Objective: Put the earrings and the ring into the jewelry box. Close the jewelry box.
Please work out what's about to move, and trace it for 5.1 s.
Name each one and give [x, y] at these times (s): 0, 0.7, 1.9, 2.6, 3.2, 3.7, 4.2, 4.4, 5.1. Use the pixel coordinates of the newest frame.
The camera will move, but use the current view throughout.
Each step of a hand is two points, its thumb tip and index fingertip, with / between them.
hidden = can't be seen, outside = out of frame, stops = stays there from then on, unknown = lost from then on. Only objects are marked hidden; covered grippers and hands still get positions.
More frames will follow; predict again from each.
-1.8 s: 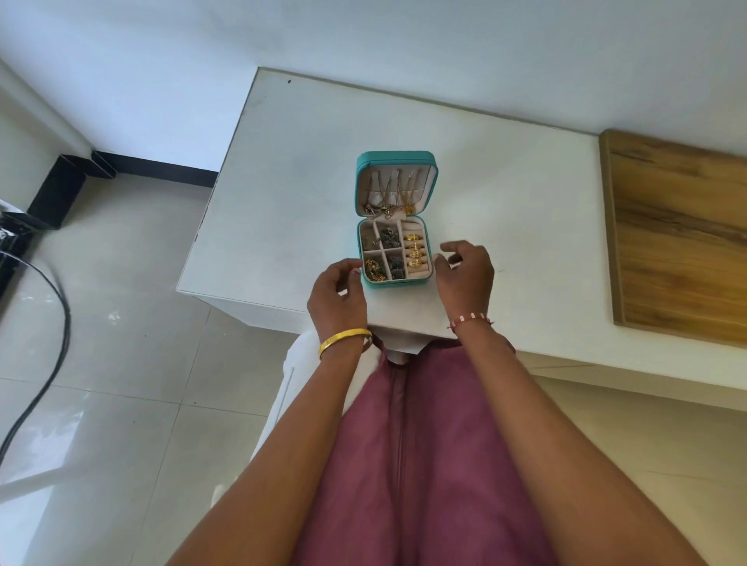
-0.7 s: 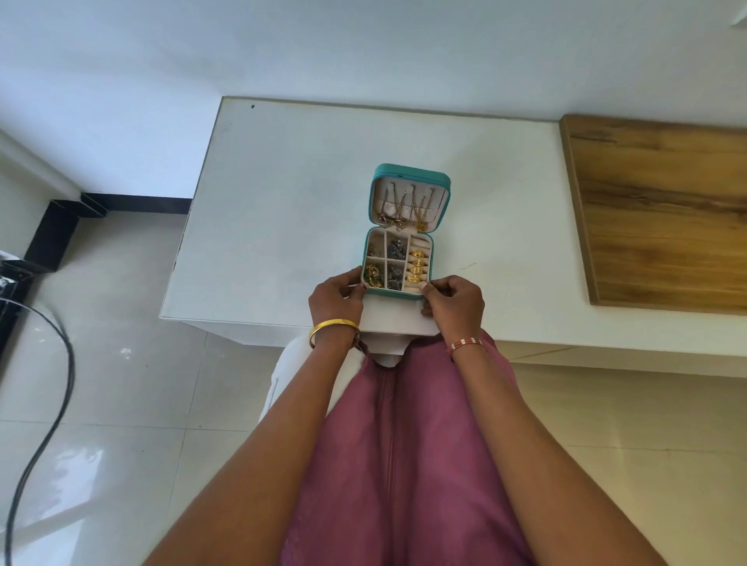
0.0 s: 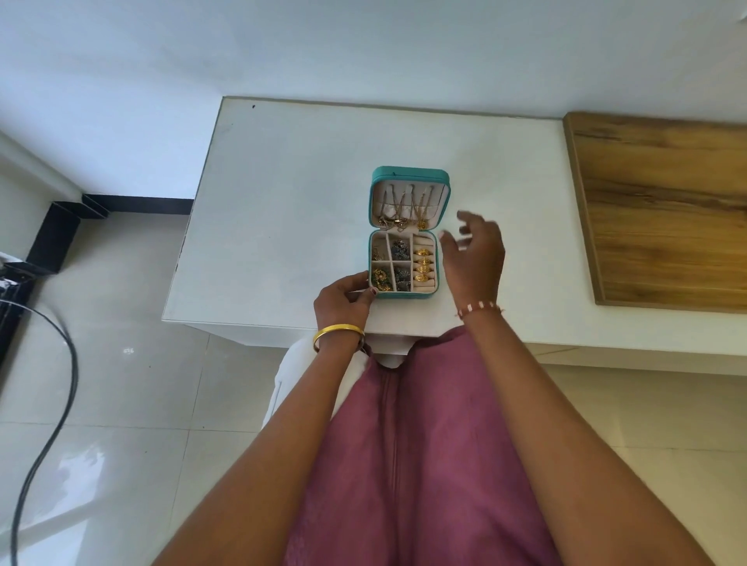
teal jewelry box: [406, 245] [405, 247] [403, 257] [403, 256] [403, 258] [402, 260] [400, 264] stops
left hand: [375, 288]/[368, 274] [376, 288]/[368, 273] [351, 281]/[359, 269] [358, 242]/[392, 222] [361, 231]/[375, 232] [363, 236]/[378, 238] [364, 240]/[374, 246] [359, 237]/[372, 241] [340, 281]/[357, 273]
right hand: [443, 231]/[457, 211] [443, 206]/[439, 179] [418, 277]/[430, 282] [420, 275]/[427, 276] [418, 272]/[427, 274] [419, 262]/[422, 247] [419, 266]/[420, 250] [418, 267]/[420, 251] [422, 267]/[422, 266]

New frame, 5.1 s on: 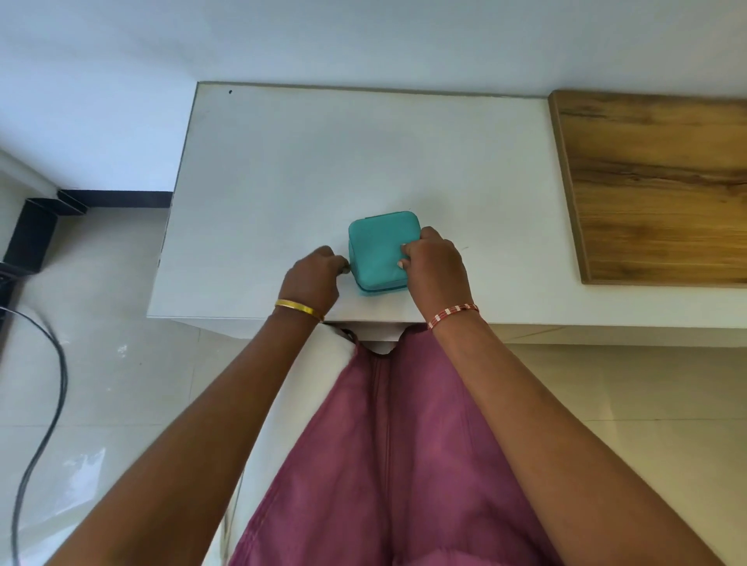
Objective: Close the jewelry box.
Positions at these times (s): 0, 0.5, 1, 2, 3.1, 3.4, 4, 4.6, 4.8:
teal jewelry box: [384, 251] [383, 255] [383, 256] [387, 256] [379, 254] [367, 255] [376, 264] [377, 262] [374, 258]
left hand: [328, 270]/[345, 261] [350, 294]/[351, 295] [353, 299]/[353, 300] [386, 306]/[386, 307] [354, 268]/[344, 265] [341, 266]/[336, 269] [348, 272]/[340, 271] [349, 276]/[347, 272] [350, 275]/[341, 267]
right hand: [409, 253]/[409, 253] [410, 256]/[412, 253] [409, 257]/[410, 249] [423, 252]/[421, 239] [369, 293]/[371, 306] [384, 283]/[383, 292] [422, 248]/[424, 255] [416, 231]/[410, 229] [418, 224]/[414, 215]

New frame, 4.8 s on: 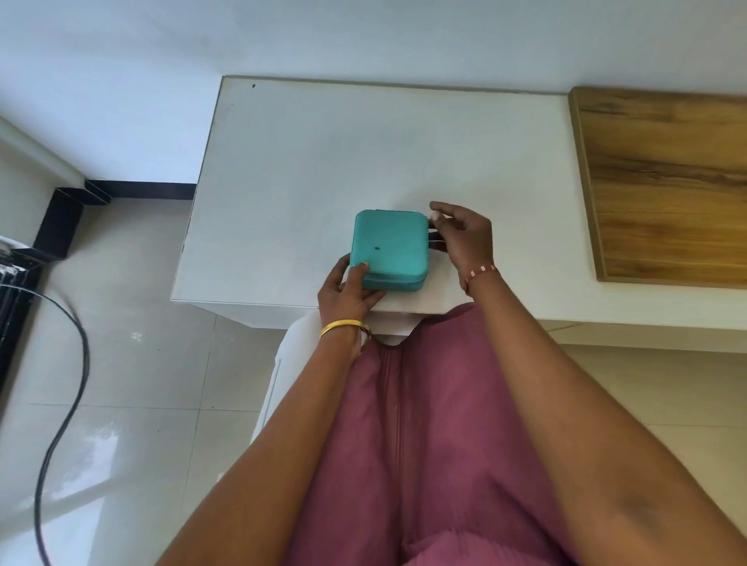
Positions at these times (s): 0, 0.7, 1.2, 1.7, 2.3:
teal jewelry box: [390, 249] [386, 259] [375, 251] [341, 195] [288, 132]
left hand: [366, 265]/[358, 257] [356, 279]/[343, 261] [355, 277]/[338, 255] [318, 219]/[306, 203] [267, 156]/[256, 145]
right hand: [434, 217]/[430, 208] [399, 282]/[418, 254] [391, 270]/[398, 242] [355, 214]/[363, 200] [299, 143]/[310, 146]

